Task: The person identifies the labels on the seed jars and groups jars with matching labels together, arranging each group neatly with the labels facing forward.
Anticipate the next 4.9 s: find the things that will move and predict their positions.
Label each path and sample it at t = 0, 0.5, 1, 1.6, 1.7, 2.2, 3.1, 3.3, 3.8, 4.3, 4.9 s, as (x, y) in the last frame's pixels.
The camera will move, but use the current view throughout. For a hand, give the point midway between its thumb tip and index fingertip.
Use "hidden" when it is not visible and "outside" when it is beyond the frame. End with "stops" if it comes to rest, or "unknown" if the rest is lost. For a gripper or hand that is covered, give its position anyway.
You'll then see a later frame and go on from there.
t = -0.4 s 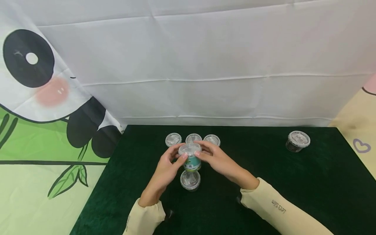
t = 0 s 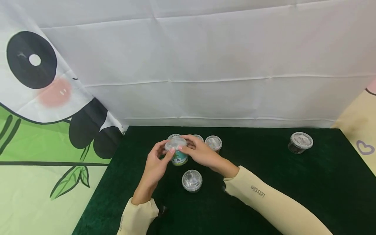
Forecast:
seed jar with teal label: (178, 151) (167, 148) (156, 140) (154, 139) (154, 140) (157, 141) stops
left hand: (167, 144) (155, 140) (145, 136) (144, 137) (145, 138) (148, 139) (145, 141) (142, 140) (146, 137) (167, 140) (202, 155)
right hand: (175, 141) (163, 137) (152, 133) (150, 135) (150, 136) (153, 138) (158, 134) (163, 129) (185, 129) (211, 136) (237, 142)

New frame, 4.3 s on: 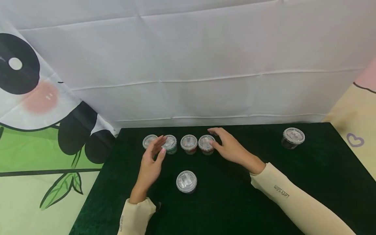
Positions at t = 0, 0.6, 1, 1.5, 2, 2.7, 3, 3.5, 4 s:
left hand: (160, 142) (196, 156) (215, 163) (229, 162) (239, 161) (251, 156) (255, 153) (263, 148) (273, 146)
right hand: (204, 136) (231, 141) (244, 144) (255, 147) (269, 150) (291, 147) (295, 144) (296, 140) (294, 138)

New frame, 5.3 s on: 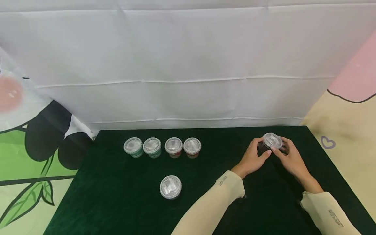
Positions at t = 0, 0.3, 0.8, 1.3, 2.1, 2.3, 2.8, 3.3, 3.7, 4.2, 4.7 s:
seed jar with purple label: (272, 144) (266, 145) (253, 151) (243, 156) (230, 162) (227, 165) (221, 171) (215, 175) (215, 178) stops
left hand: (261, 144) (255, 145) (243, 148) (233, 153) (221, 160) (218, 162) (212, 167) (207, 170) stops
right hand: (270, 142) (264, 144) (252, 149) (242, 152) (229, 159) (226, 161) (219, 166) (215, 169) stops

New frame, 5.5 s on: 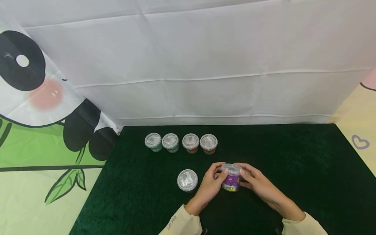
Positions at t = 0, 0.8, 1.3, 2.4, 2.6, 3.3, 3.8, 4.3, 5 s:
seed jar with purple label: (231, 178) (229, 174) (230, 177) (228, 177) (229, 176) (228, 177) (222, 176) (213, 178) (209, 180)
left hand: (221, 165) (220, 166) (218, 165) (218, 167) (217, 166) (218, 167) (214, 171) (204, 176) (200, 179)
right hand: (230, 166) (228, 166) (229, 165) (227, 167) (228, 165) (227, 167) (220, 172) (211, 175) (206, 179)

